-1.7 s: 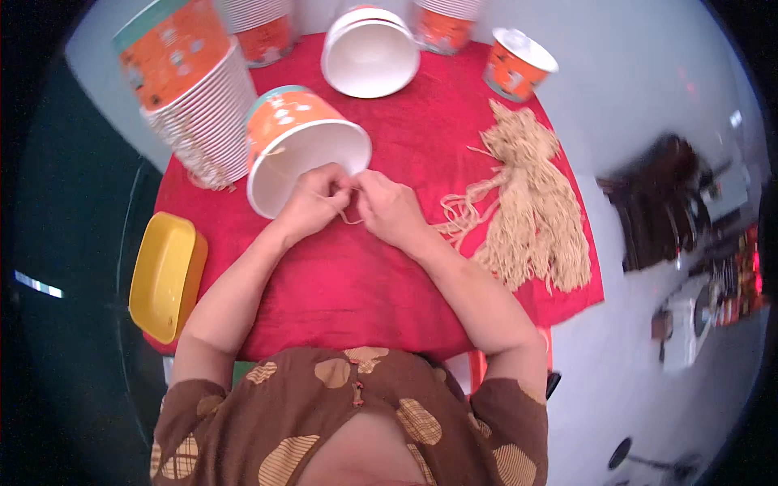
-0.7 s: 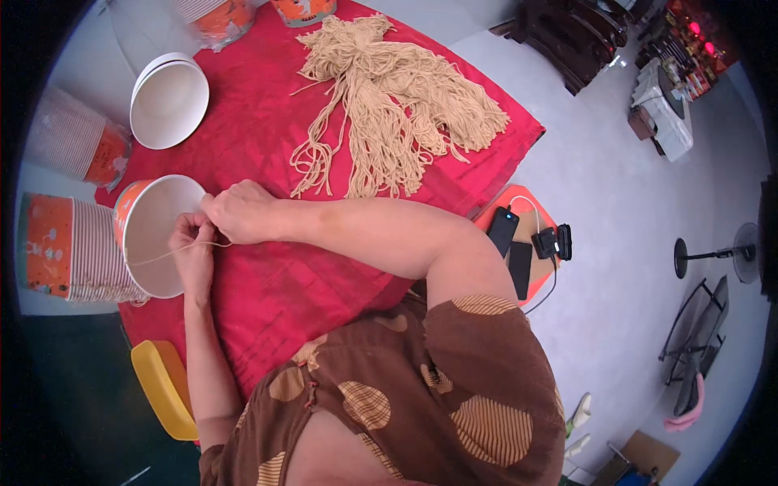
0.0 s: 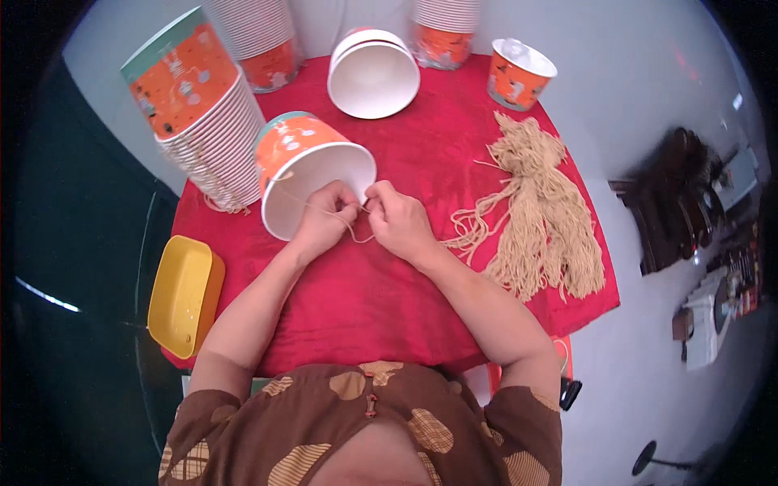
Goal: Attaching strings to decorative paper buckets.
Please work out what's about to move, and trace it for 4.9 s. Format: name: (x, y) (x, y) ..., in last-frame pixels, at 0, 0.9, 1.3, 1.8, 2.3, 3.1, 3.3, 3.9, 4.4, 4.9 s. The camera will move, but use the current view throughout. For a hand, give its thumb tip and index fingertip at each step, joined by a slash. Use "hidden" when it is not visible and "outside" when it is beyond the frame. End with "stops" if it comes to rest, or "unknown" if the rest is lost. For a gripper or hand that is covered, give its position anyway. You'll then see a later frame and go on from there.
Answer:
right hand: (376, 204)/(374, 193) (368, 208)/(373, 200) (367, 209)/(372, 197) (369, 207)/(373, 201) (368, 206)/(370, 202) (370, 204)/(374, 199) (368, 205)/(373, 201) (368, 210)/(367, 208) stops

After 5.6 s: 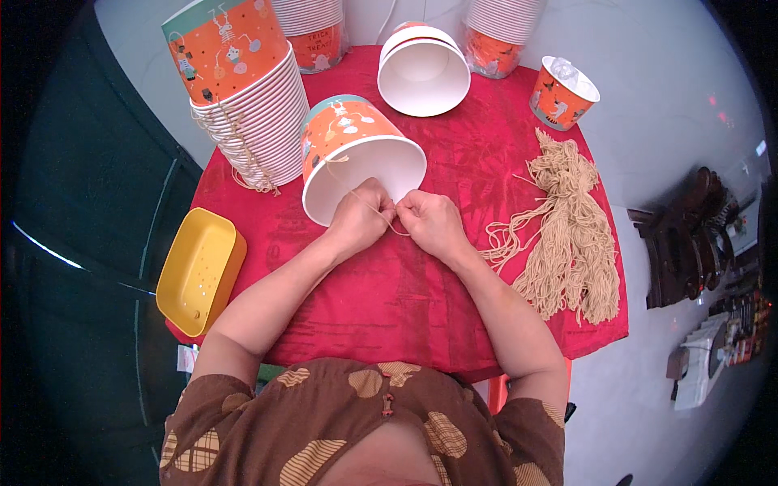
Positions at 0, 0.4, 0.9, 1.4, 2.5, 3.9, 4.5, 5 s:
orange paper bucket with teal band: (360, 154) (357, 156) (355, 156) (356, 157) (376, 154) (375, 121) (383, 137) (393, 143)
twine handle string: (373, 209) (375, 210) (374, 209) (387, 218) (393, 211) (398, 208) (410, 225) (424, 230)
right hand: (401, 207)/(404, 209) (409, 211)/(413, 210) (415, 206)/(420, 206) (411, 203)/(416, 204) (423, 190)/(422, 195) (442, 182)/(437, 186) (455, 169)/(455, 175) (454, 164)/(456, 178)

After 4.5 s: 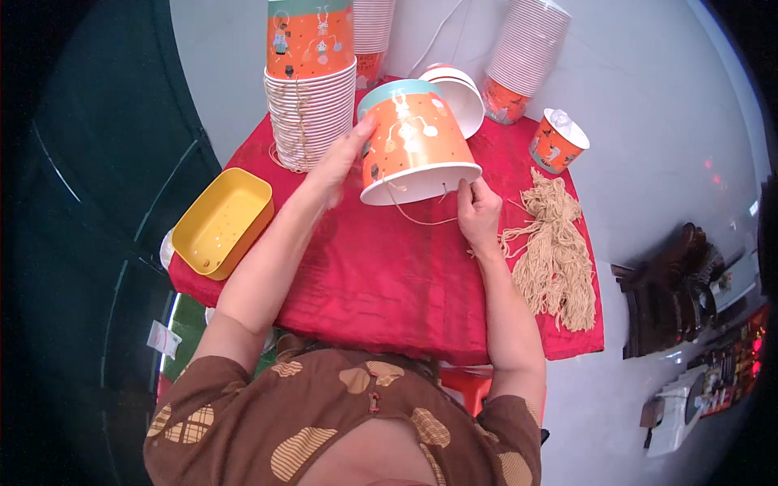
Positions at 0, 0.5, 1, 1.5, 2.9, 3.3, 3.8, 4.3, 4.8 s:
orange paper bucket with teal band: (413, 143) (419, 151) (397, 162) (383, 153) (387, 159) (393, 162) (391, 165) (392, 167) (380, 164)
twine handle string: (419, 222) (430, 230) (407, 242) (404, 221) (400, 232) (403, 240) stops
left hand: (375, 118)/(377, 137) (361, 137)/(392, 148) (354, 143)/(377, 151) (332, 142)/(363, 141) (335, 155)/(361, 153) (342, 157)/(369, 154) (344, 156)/(374, 156) (342, 158)/(371, 156) (333, 157)/(360, 156)
right hand: (463, 180)/(462, 186) (462, 178)/(462, 191) (458, 179)/(458, 181) (500, 172)/(484, 163) (441, 205)/(444, 209) (443, 198)/(449, 203) (459, 192)/(464, 196) (461, 190)/(465, 195) (470, 193)/(462, 193)

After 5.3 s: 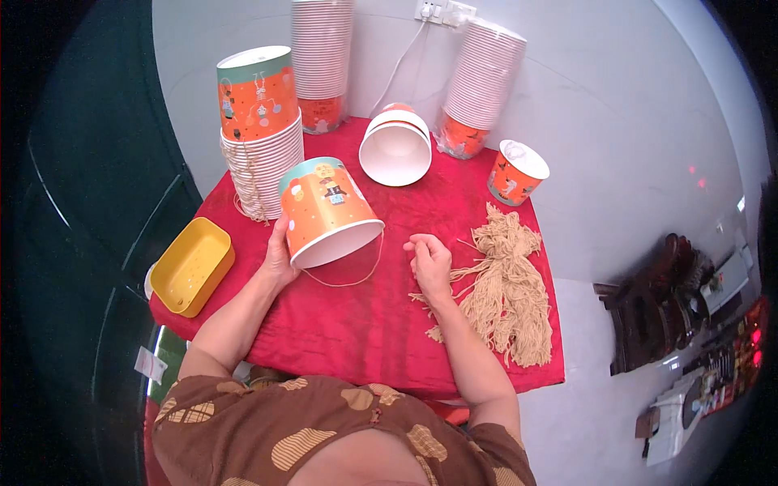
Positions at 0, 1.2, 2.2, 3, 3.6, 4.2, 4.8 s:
orange paper bucket with teal band: (328, 213) (339, 225) (337, 220) (332, 221) (336, 222) (342, 222) (381, 198)
twine handle string: (354, 283) (353, 282) (362, 282) (359, 276) (357, 290) (357, 290) (372, 282)
left hand: (281, 211)/(309, 206) (293, 222)/(317, 218) (354, 283)/(360, 274) (364, 285)/(357, 271) (352, 273)/(353, 270) (351, 274)/(350, 273) (305, 261)/(309, 255)
right hand: (417, 240)/(410, 238) (389, 247)/(399, 243) (372, 264)/(378, 271) (371, 270)/(374, 273) (373, 283)/(373, 283) (367, 275)/(374, 285) (408, 244)/(400, 259)

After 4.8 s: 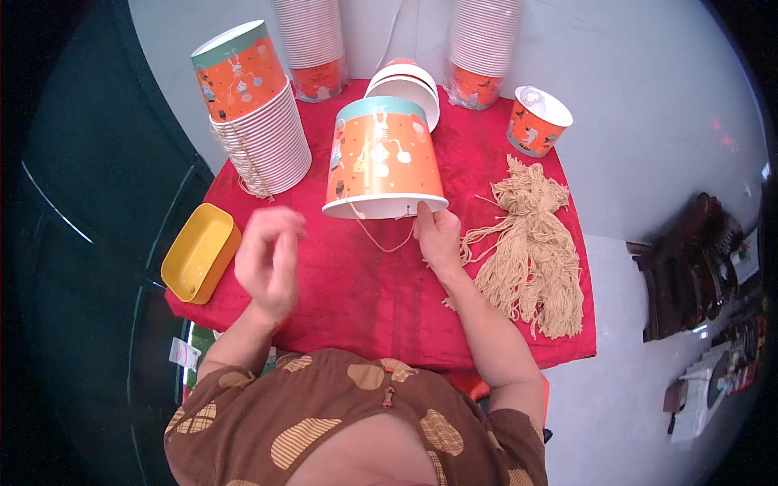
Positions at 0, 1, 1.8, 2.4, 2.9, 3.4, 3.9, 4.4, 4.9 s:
orange paper bucket with teal band: (384, 158) (245, 218) (164, 52) (219, 29) (229, 43) (235, 56) (242, 61) (240, 66) (240, 70)
twine handle string: (383, 249) (292, 311) (196, 118) (212, 101) hidden hidden hidden hidden hidden
left hand: (294, 235)/(299, 228) (232, 260)/(189, 215) (159, 53)/(143, 57) (223, 25)/(179, 31) (242, 45)/(190, 42) (245, 63)/(192, 48) (250, 71)/(195, 54) (252, 75)/(198, 55) (248, 81)/(207, 57)
right hand: (419, 205)/(412, 222) (393, 229)/(392, 219) (397, 230)/(396, 228) stops

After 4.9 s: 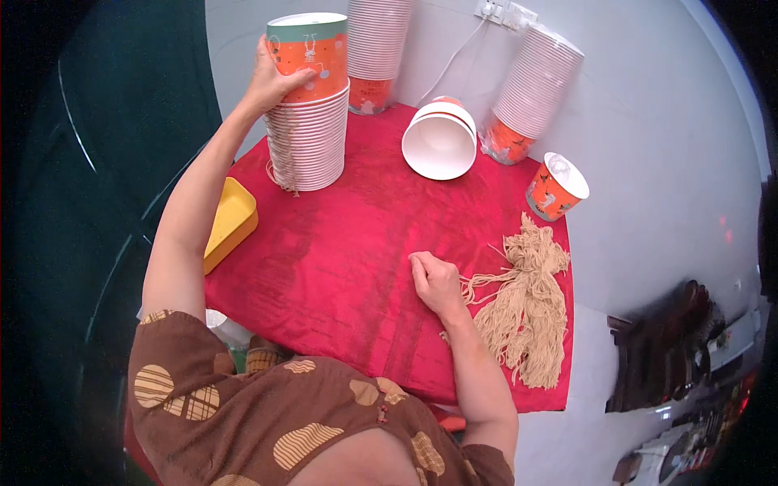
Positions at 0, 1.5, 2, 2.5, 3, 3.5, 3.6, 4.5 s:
orange paper bucket with teal band: (439, 146) (440, 147) (436, 158) (433, 161) (433, 167) (439, 156) (439, 155) (418, 203)
left hand: (315, 73)/(281, 34) (407, 127)/(402, 124) (400, 143)/(397, 136) (397, 146)/(391, 146) (401, 149)/(394, 152) (403, 146)/(393, 153) (401, 143)/(390, 151) (349, 179)/(358, 183)
right hand: (415, 258)/(415, 258) (415, 259)/(419, 260) (414, 258)/(418, 259) (414, 257)/(419, 260) (414, 257)/(419, 261) (414, 258)/(419, 262) (413, 258)/(419, 262) (459, 238)/(455, 239)

